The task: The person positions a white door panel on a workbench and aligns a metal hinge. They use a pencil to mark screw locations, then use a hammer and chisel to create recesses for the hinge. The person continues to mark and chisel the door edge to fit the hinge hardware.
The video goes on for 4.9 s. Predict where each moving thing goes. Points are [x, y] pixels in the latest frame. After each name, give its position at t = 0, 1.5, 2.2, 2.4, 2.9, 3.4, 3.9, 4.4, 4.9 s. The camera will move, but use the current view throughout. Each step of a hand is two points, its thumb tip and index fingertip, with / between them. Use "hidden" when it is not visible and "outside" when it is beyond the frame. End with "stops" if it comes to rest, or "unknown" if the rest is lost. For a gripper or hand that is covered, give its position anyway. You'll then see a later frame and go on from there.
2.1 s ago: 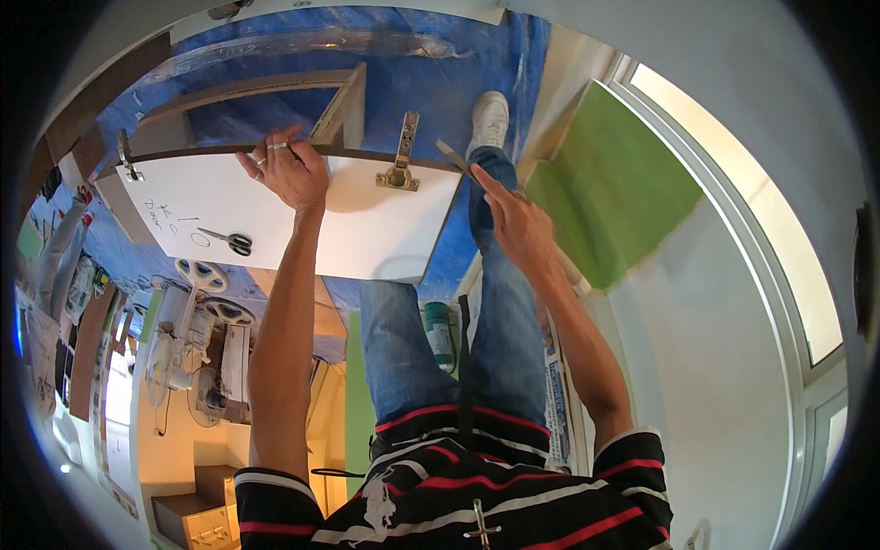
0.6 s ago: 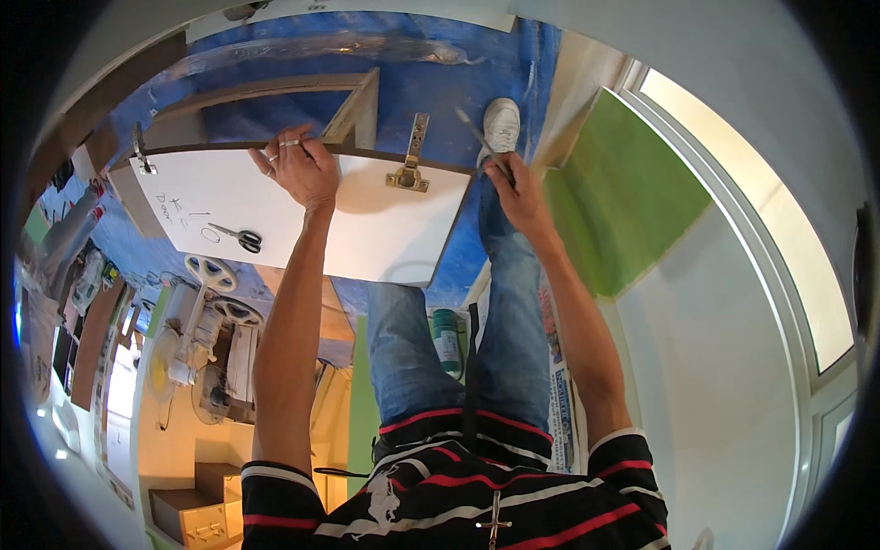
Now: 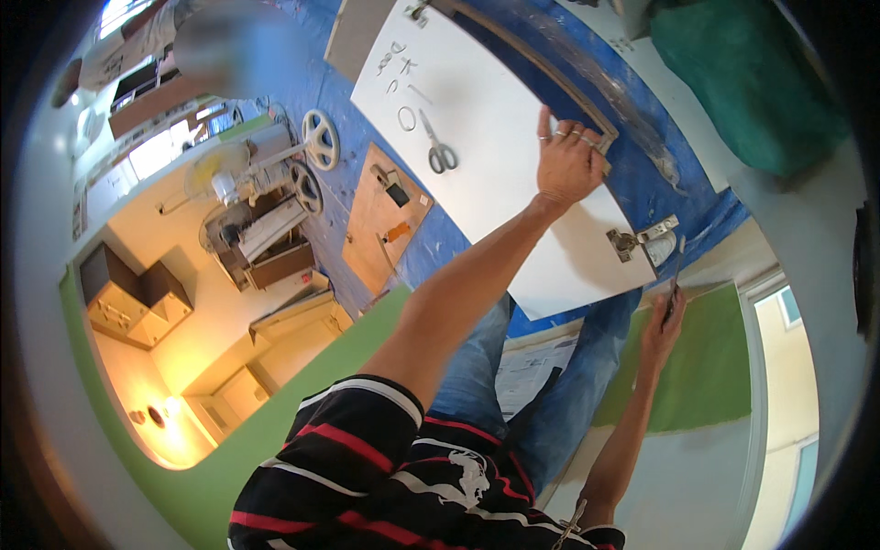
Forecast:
flat metal file with wooden handle: [674, 286] [511, 138] [510, 136] [500, 146] [489, 176] stops
folded dark sandpaper: [397, 194] [382, 198] [381, 204] [367, 213] [427, 263] [590, 392] [665, 327] [675, 295] [662, 299]
left hand: [593, 149]/[595, 142] [409, 208]/[406, 206] [409, 216]/[416, 211] [399, 232]/[410, 223] [469, 312]/[477, 294] [589, 344]/[605, 331] [593, 159]/[595, 147] [584, 145]/[589, 138] [584, 152]/[589, 143]
right hand: [662, 298]/[668, 288] [505, 147]/[514, 124] [504, 152]/[512, 129] [491, 150]/[495, 131] [461, 260]/[507, 222] [615, 371]/[625, 311] [650, 305]/[668, 280] [649, 286]/[666, 254] [645, 294]/[662, 262]

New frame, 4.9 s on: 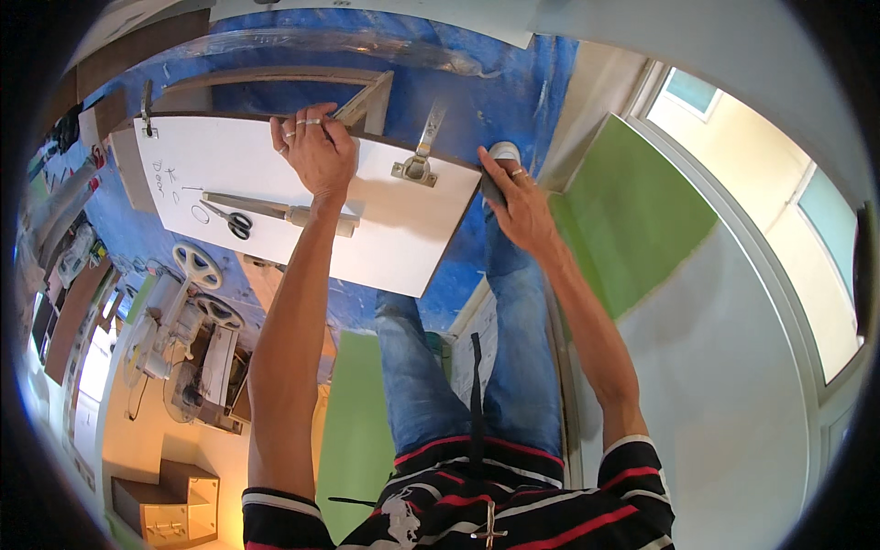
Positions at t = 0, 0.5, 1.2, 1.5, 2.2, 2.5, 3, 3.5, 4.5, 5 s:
folded dark sandpaper: [491, 187] [532, 169] [493, 196] [494, 187] [508, 153] [499, 167] [510, 179] [489, 175] [504, 183] [516, 188]
right hand: [501, 192]/[489, 151] [515, 177]/[516, 136] [496, 201]/[490, 160] [489, 197]/[486, 159] [503, 165]/[499, 140] [496, 176]/[490, 154] [516, 184]/[497, 157] [483, 191]/[480, 157] [512, 193]/[496, 161] [520, 198]/[510, 165]

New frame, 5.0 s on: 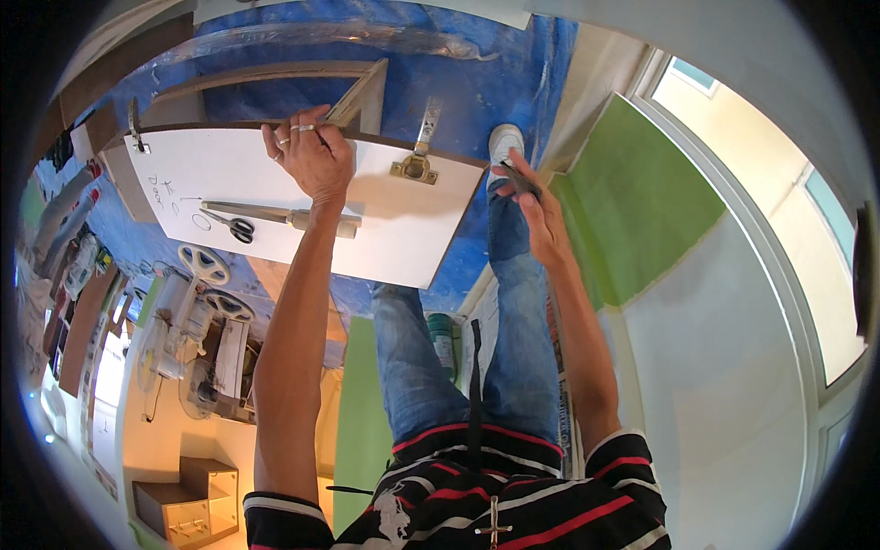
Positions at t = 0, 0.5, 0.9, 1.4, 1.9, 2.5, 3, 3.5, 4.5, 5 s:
flat metal file with wooden handle: [278, 214] [278, 214] [278, 214] [278, 214] [264, 212] [306, 256] [547, 262] [507, 180] [494, 168] [492, 165]
folded dark sandpaper: [520, 180] [378, 266] [320, 247] [254, 224] [246, 239] stops
left hand: [321, 124]/[326, 109] [336, 117]/[338, 107] [351, 113]/[354, 103] [356, 116]/[358, 106] [342, 113]/[349, 109] [329, 116]/[338, 108] [329, 118]/[338, 109] stops
right hand: [524, 193]/[512, 156] [378, 268]/[380, 258] [314, 279]/[310, 262] [250, 242]/[238, 213] [278, 225]/[268, 201] [309, 278]/[309, 253] [537, 298]/[539, 266] [519, 215]/[514, 184] [515, 203]/[504, 176] [514, 198]/[502, 172]

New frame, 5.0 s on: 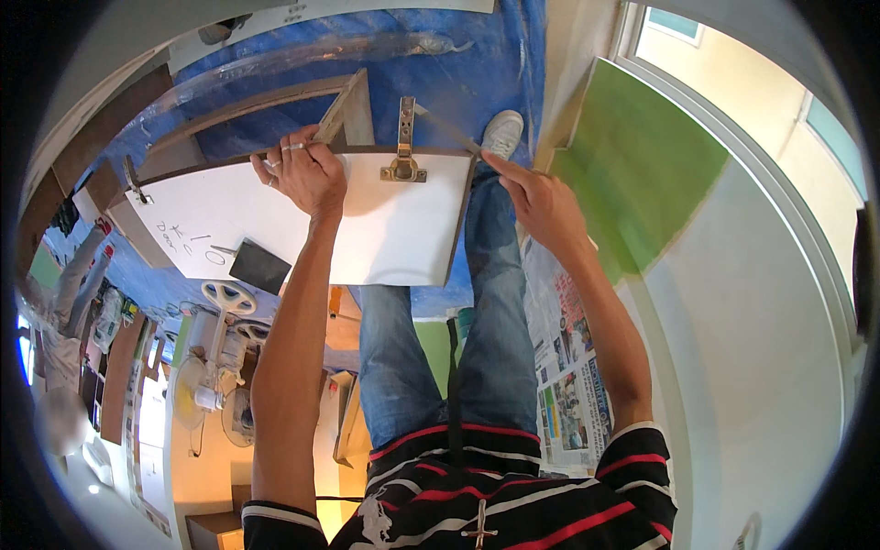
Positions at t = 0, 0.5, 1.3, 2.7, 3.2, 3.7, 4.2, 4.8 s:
flat metal file with wooden handle: [483, 153] [482, 151] [502, 127] [485, 146] [508, 179] [495, 167] [487, 138] [496, 139]
right hand: [509, 181]/[492, 157] [507, 183]/[490, 156] [501, 149]/[497, 122] [478, 160]/[475, 146] [528, 200]/[514, 172] [516, 185]/[500, 160] [472, 142]/[470, 133] [478, 145]/[476, 128]

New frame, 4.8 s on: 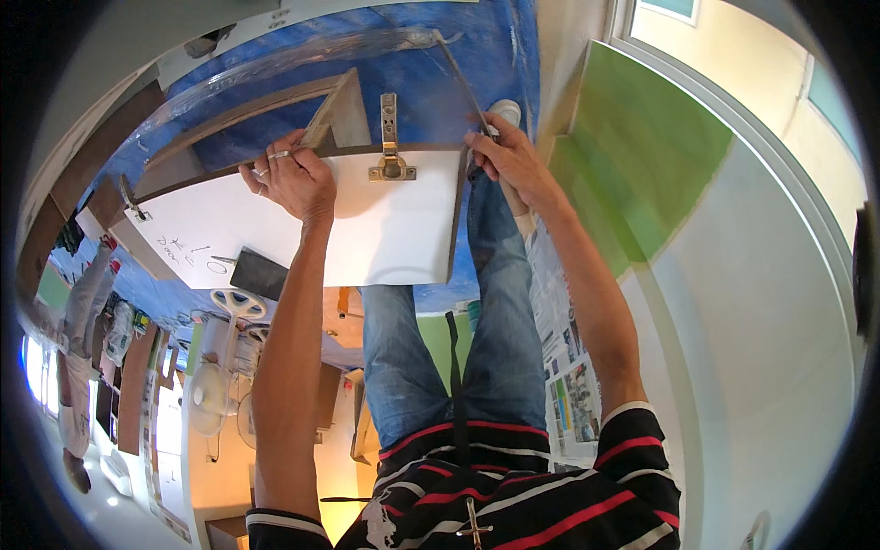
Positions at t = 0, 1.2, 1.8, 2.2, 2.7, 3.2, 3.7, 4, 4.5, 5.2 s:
flat metal file with wooden handle: [488, 129] [493, 123] [467, 125] [464, 154] [337, 166] [298, 208] [297, 221] [294, 239] stops
left hand: [295, 149]/[303, 137] [276, 148]/[280, 136] [282, 143]/[284, 133] [311, 131]/[310, 118] [343, 201]/[329, 190] [373, 303]/[370, 293] [368, 305]/[365, 297] [344, 296]/[345, 290] [330, 273]/[326, 276] [333, 289]/[337, 287]
right hand: [469, 137]/[467, 120] [472, 140]/[465, 117] [460, 150]/[458, 137] [463, 171]/[452, 142] [347, 186]/[343, 150] [306, 212]/[300, 189] [311, 221]/[292, 206] [310, 265]/[302, 251] [302, 261]/[303, 239] [318, 251]/[312, 241]

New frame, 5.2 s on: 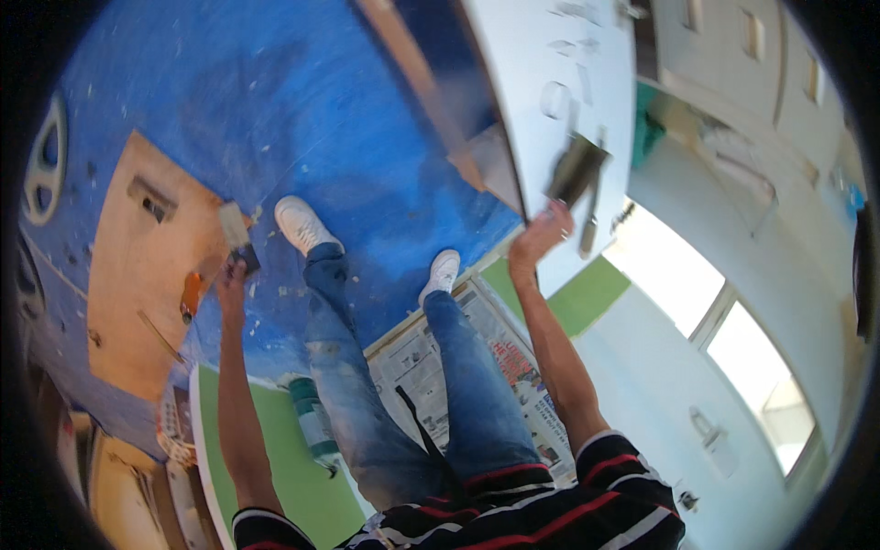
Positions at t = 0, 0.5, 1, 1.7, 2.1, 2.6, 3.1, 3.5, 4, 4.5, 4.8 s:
flat two-tone scraper blade: [238, 238] [458, 321] [581, 330] [595, 246] [596, 245] [619, 235] [622, 237] [602, 223] stops
left hand: [241, 263]/[242, 265] [417, 337]/[413, 342] [561, 329]/[548, 325] [517, 263]/[504, 256] [512, 265]/[500, 259] [498, 268]/[480, 266] [490, 272]/[466, 266] [576, 249]/[567, 244] [627, 179]/[608, 171] [628, 180]/[602, 178] [629, 181]/[602, 179]
right hand: [541, 214]/[551, 204] [521, 302]/[541, 278] [557, 318]/[563, 304] [591, 230]/[586, 221] [590, 230]/[584, 219] [598, 230]/[603, 215] [605, 232]/[610, 219] [591, 220]/[607, 212] stops

